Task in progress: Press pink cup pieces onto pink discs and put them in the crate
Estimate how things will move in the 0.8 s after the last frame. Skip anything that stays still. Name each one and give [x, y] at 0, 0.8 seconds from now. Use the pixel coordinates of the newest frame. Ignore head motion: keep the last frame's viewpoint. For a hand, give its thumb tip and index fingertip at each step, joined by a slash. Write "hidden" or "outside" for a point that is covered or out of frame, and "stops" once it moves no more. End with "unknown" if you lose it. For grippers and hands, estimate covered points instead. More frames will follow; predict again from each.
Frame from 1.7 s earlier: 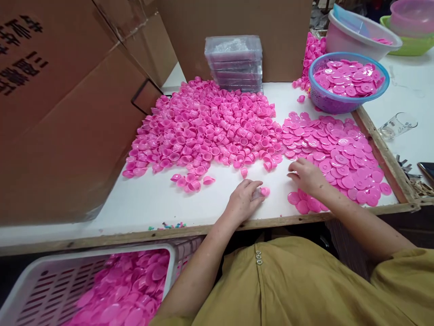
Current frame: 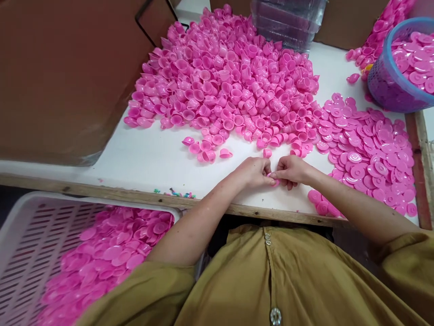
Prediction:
left hand: [275, 184]/[267, 177] [100, 256]/[81, 258]
right hand: [265, 178]/[279, 174] [321, 177]/[324, 175]

